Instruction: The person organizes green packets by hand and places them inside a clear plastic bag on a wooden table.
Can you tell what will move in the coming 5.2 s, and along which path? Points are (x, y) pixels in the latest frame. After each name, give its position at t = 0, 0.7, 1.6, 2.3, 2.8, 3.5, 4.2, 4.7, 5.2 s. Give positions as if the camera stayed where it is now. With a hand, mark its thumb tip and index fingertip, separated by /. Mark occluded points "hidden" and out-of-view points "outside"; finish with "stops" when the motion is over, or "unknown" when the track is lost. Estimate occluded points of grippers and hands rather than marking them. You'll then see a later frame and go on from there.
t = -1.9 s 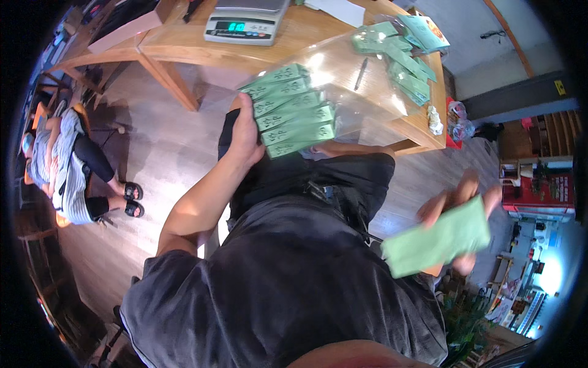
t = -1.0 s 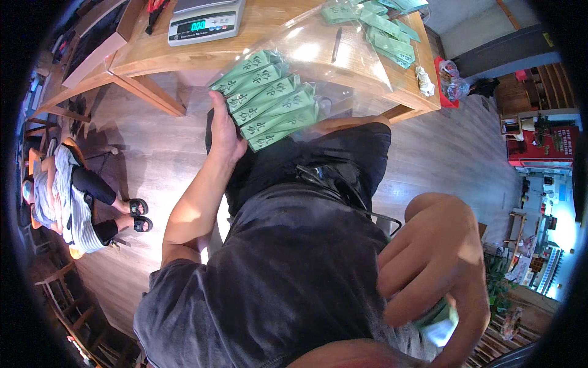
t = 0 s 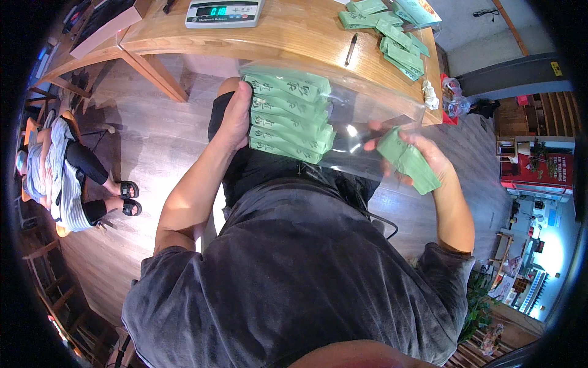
clear plastic bag of green packets: (322, 120) (324, 134) (340, 143) (340, 138) (334, 141) (332, 142) stops
green packet: (408, 161) (357, 179) (369, 188) (376, 186) (366, 181) (367, 180) (358, 178) (362, 182) (360, 187)
left hand: (241, 80)/(272, 79) (265, 82)/(289, 92) (278, 97)/(306, 109) (278, 91)/(306, 103) (273, 85)/(290, 87) (272, 87)/(291, 90) (272, 84)/(292, 92) stops
right hand: (408, 128)/(373, 124) (349, 172)/(331, 157) (350, 169)/(357, 163) (346, 168)/(355, 103) (334, 156)/(329, 104) (336, 134)/(321, 110) (366, 185)/(356, 150) (348, 185)/(339, 157) (343, 188)/(331, 155)

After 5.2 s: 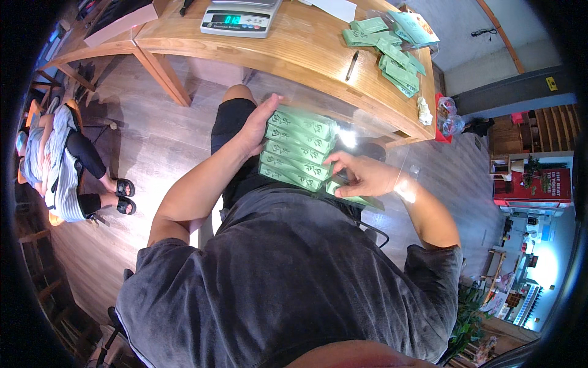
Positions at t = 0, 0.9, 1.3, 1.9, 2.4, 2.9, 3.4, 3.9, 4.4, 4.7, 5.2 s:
green packet: (355, 194) (373, 196) (377, 178) (413, 151) (383, 136) (380, 142) (362, 163) (357, 164) (368, 155) (373, 151) (361, 149)
left hand: (274, 92)/(294, 101) (266, 87)/(288, 95) (263, 86)/(286, 96) (255, 88)/(282, 93) (251, 86)/(282, 91) (252, 85)/(285, 91) (257, 88)/(290, 97) (260, 87)/(292, 99) (256, 89)/(288, 96) (256, 90)/(287, 92) (264, 104)/(292, 99)
right hand: (338, 194)/(328, 163) (365, 198)/(344, 177) (376, 168)/(361, 155) (431, 125)/(424, 115) (412, 134)/(423, 133) (405, 146)/(417, 135) (393, 151)/(377, 139) (365, 174)/(370, 148) (376, 137)/(355, 135) (381, 133)/(358, 131) (358, 132)/(346, 135)

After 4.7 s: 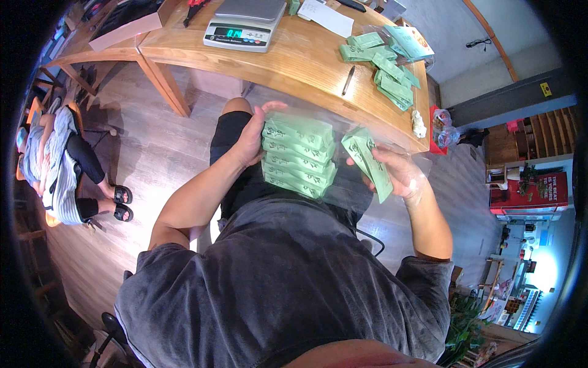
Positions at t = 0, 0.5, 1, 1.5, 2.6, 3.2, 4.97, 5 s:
clear plastic bag of green packets: (329, 156) (329, 159) (332, 158) (328, 156) (330, 156) (318, 152) (343, 131) (342, 129)
green packet: (367, 163) (356, 161) (361, 153) (356, 132) (344, 130) (370, 183) (385, 172) (384, 170)
left hand: (256, 103)/(285, 106) (264, 117)/(290, 112) (267, 112)/(293, 113) (263, 103)/(292, 110) (259, 104)/(292, 108) (251, 92)/(286, 108) (271, 108)/(311, 113) (268, 108)/(310, 112)
right hand: (376, 145)/(353, 144) (353, 144)/(342, 147) (378, 156)/(362, 140) (404, 145)/(373, 125) (384, 134)/(364, 130) (407, 179)/(391, 174) (449, 217)/(433, 164) (446, 218)/(437, 160)

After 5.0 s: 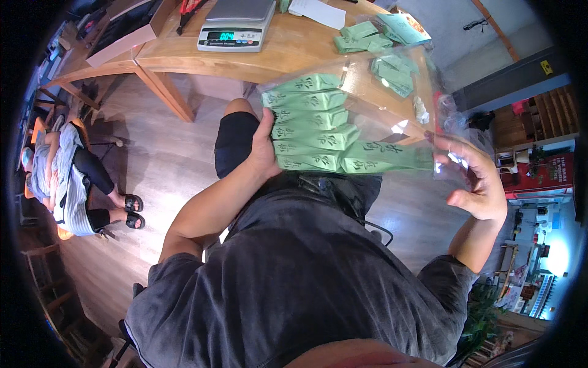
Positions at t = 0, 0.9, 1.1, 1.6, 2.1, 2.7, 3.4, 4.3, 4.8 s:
clear plastic bag of green packets: (342, 120) (291, 81) (292, 89) (300, 107) (309, 108) (317, 119) (320, 124) (315, 124) (298, 87)
green packet: (387, 158) (308, 106) (314, 119) (339, 141) (345, 144) (345, 159) (352, 169) (346, 165) (326, 101)
green packet: hidden (401, 75) (401, 75) (391, 74) (427, 111) (389, 139) (366, 142) (351, 145) (324, 92)
left hand: (265, 105)/(308, 106) (217, 93)/(248, 82) (222, 97)/(249, 88) (237, 105)/(260, 98) (239, 102)/(261, 96) (245, 105)/(271, 101) (255, 106)/(279, 104) (252, 106)/(274, 101) (240, 89)/(266, 89)
right hand: (450, 203)/(438, 144) (451, 108)/(455, 86) (415, 89)/(420, 69) (402, 91)/(407, 72) (436, 141)/(443, 114) (406, 165)/(407, 129) (398, 174)/(393, 140) (384, 168)/(372, 154) (420, 87)/(404, 71)

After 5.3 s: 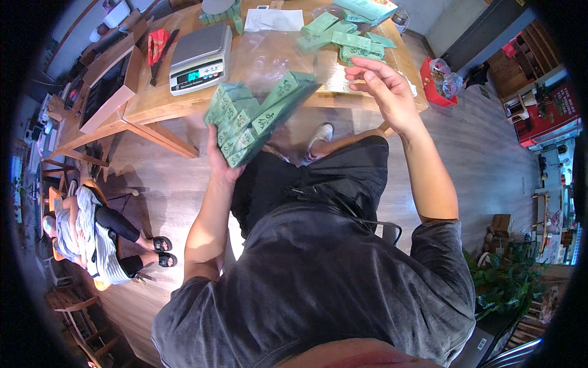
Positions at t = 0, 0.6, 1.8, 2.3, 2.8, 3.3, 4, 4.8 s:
clear plastic bag of green packets: (259, 103) (290, 123) (301, 134) (299, 129) (296, 127) (302, 128) (309, 148) (291, 123)
green packet: (283, 104) (330, 149) (334, 158) (348, 135) (363, 117) (345, 139) (333, 182) (329, 152)
green packet: (277, 94) (328, 143) (331, 149) (342, 134) (343, 145) (343, 153) (339, 189) (337, 160)
left hand: (210, 123)/(238, 111) (230, 127)/(252, 122) (240, 129)/(263, 125) (236, 130)/(260, 124) (234, 129)/(260, 122) (241, 126)/(267, 122) (244, 134)/(272, 129) (226, 129)/(253, 119)
right hand: (366, 73)/(352, 62) (380, 129)/(372, 85) (361, 158)/(337, 132) (370, 120)/(363, 120) (391, 107)/(385, 101) (382, 150)/(368, 128) (372, 198)/(335, 173) (372, 159)/(354, 146)

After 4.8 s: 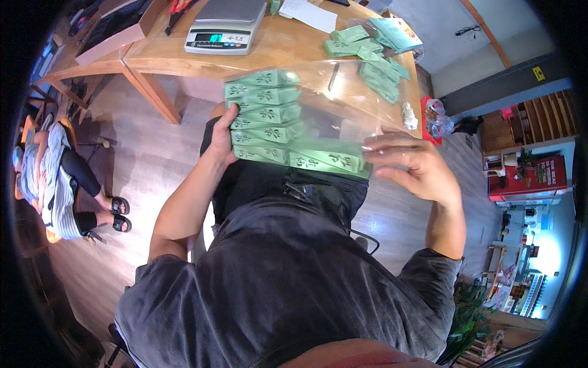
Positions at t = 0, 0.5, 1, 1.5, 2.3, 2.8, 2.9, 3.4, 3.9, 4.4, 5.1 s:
clear plastic bag of green packets: (299, 118) (287, 100) (288, 106) (291, 110) (295, 121) (306, 140) (308, 143) (311, 144) (308, 138) (310, 136) (301, 111)
green packet: (327, 156) (310, 127) (312, 129) (323, 137) (322, 147) (326, 170) (327, 173) (326, 181) (329, 174) (332, 176) (331, 148)
green packet: (333, 167) (319, 139) (321, 145) (330, 152) (329, 162) (330, 183) (331, 186) (331, 188) (334, 180) (336, 183) (338, 155)
green packet: (379, 77) (379, 77) (369, 72) (414, 111) (403, 152) (374, 156) (356, 155) (334, 170) (339, 160) (343, 162) (337, 130)
left hand: (233, 103)/(261, 102) (214, 105)/(235, 98) (217, 110)/(238, 103) (229, 109)/(247, 101) (232, 107)/(253, 104) (250, 112)/(268, 114) (252, 113)/(271, 115) (259, 115)/(277, 117) (251, 114)/(268, 109) (253, 113)/(269, 109) (237, 103)/(260, 101)
right hand: (380, 176)/(369, 160) (406, 83)/(409, 73) (365, 82)/(374, 69) (408, 117)/(417, 86) (421, 145)/(386, 123) (377, 172)/(364, 138) (363, 173)/(350, 140) (338, 183)/(324, 156) (342, 157)/(336, 154) (357, 166)/(340, 161) (420, 129)/(401, 117)

